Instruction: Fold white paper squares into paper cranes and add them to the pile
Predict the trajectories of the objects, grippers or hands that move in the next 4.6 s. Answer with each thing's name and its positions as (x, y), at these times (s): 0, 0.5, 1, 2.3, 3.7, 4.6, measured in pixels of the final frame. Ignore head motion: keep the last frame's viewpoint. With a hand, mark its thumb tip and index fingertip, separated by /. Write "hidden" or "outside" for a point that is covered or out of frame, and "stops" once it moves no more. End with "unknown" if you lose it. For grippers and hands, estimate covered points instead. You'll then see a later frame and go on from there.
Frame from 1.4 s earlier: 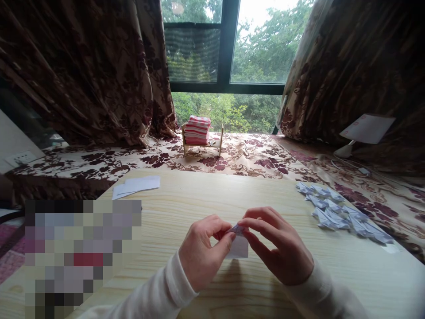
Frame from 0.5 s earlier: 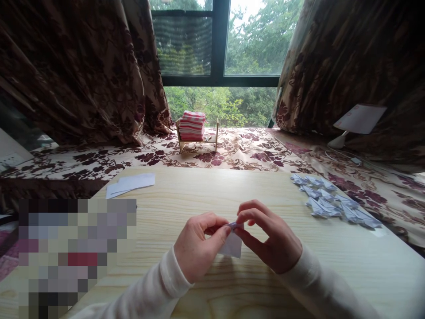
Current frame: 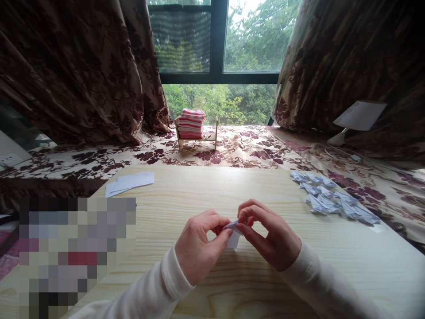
folded white paper: (232, 234) (234, 234) (235, 231) (231, 246) (236, 231) (237, 227)
left hand: (231, 229)/(238, 232) (233, 229)/(237, 234) (230, 225)/(235, 233) (237, 223)/(233, 230) (236, 226)/(234, 235) (227, 225)/(223, 228)
right hand: (240, 224)/(241, 228) (240, 225)/(241, 229) (237, 223)/(240, 227) (235, 229)/(242, 247) (240, 218)/(240, 229) (242, 216)/(234, 223)

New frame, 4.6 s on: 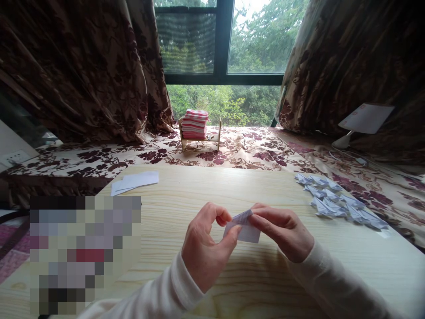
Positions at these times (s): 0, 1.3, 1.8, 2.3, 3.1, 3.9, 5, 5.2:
folded white paper: (244, 228) (248, 236) (243, 231) (249, 256) (231, 259) (225, 261) stops
left hand: (233, 226)/(230, 229) (238, 229)/(236, 233) (240, 224)/(234, 235) (239, 229)/(231, 235) (216, 264)/(223, 263) (216, 265)/(225, 257) stops
right hand: (249, 217)/(240, 224) (243, 223)/(240, 231) (250, 209)/(246, 229) (240, 229)/(243, 237) (236, 243)/(233, 244) (236, 251)/(228, 257) (232, 262)/(228, 271) (230, 264)/(228, 272)

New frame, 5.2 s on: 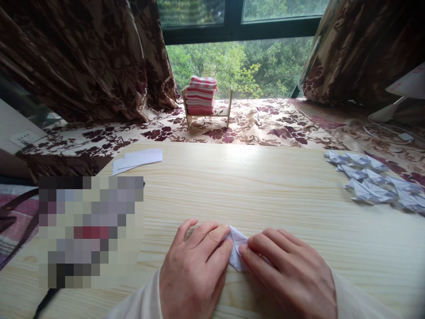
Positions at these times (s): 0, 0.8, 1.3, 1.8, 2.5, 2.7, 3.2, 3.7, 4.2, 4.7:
left hand: (229, 257)/(238, 244) (229, 256)/(236, 246) (230, 256)/(237, 251) (230, 259)/(242, 246) (229, 264)/(237, 247) stops
right hand: (246, 254)/(241, 260) (241, 257)/(240, 262) (243, 263)/(238, 261) (248, 264)/(237, 253) (249, 265)/(236, 254) (252, 263)/(237, 253) (253, 275)/(230, 252) (254, 274)/(232, 253) stops

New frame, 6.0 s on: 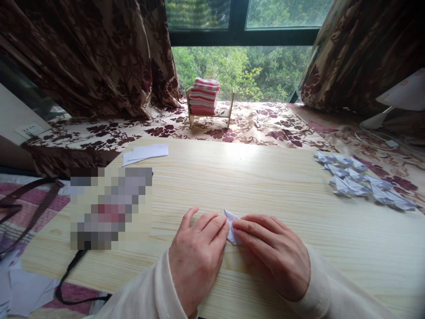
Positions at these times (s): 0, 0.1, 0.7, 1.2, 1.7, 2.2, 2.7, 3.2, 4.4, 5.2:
folded white paper: (232, 228) (233, 228) (234, 228) (231, 228) (229, 225) (237, 230) (242, 228) (243, 229) (237, 227) (240, 221)
left hand: (227, 238)/(236, 228) (227, 238)/(235, 228) (228, 238)/(236, 229) (227, 238)/(236, 226) (226, 237)/(233, 229) (232, 243)/(242, 227) (232, 243)/(243, 229) (234, 255)/(243, 235) (225, 236)/(239, 228) (232, 241)/(241, 229)
right hand: (245, 242)/(229, 231) (244, 242)/(229, 232) (245, 246)/(227, 237) (239, 226)/(230, 220) (233, 214)/(223, 208) (249, 233)/(239, 228) (256, 227)/(247, 225) (296, 250)/(273, 238) (246, 229)/(235, 218) (262, 203)/(248, 197)

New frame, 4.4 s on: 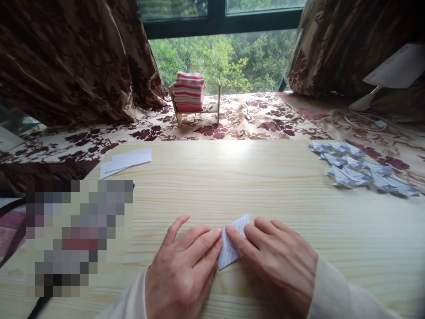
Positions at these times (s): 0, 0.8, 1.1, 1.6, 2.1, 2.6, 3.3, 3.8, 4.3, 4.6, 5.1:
folded white paper: (232, 242) (234, 236) (234, 233) (231, 229) (235, 226) (242, 194) (249, 203) (245, 215) (242, 218) (241, 213) (242, 211)
left hand: (218, 257)/(233, 244) (226, 263)/(237, 245) (232, 267)/(239, 246) (212, 213)/(214, 220) (229, 223)/(226, 232) (242, 193)/(240, 200) (247, 203)/(242, 224) (242, 200)/(238, 221) (241, 201)/(239, 216) (241, 199)/(238, 213) (239, 201)/(240, 210)
right hand: (242, 243)/(229, 230) (258, 209)/(242, 202) (238, 225)/(224, 200) (238, 226)/(218, 203) (236, 213)/(232, 209) (246, 195)/(246, 206) (247, 196)/(241, 193) (247, 201)/(242, 201) (252, 207)/(237, 206) (251, 208)/(235, 205) (251, 207)/(233, 204)

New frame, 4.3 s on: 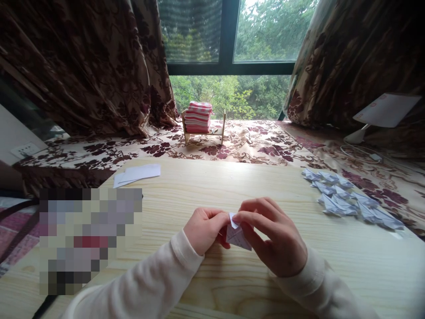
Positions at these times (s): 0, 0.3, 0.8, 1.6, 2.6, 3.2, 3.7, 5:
folded white paper: (237, 232) (236, 228) (237, 226) (242, 222) (242, 228) (245, 220) (244, 218) (241, 233)
left hand: (237, 217)/(235, 231) (237, 215)/(234, 228) (235, 216)/(236, 225) (235, 219)/(241, 226) (235, 224)/(244, 235) (238, 212)/(242, 228) (238, 218)/(244, 226) (242, 218)/(238, 224)
right hand: (246, 223)/(233, 220) (245, 224)/(231, 220) (245, 223)/(230, 219) (253, 213)/(241, 205) (242, 215)/(243, 222) (249, 208)/(246, 215) (250, 208)/(246, 212) (242, 218)/(247, 230)

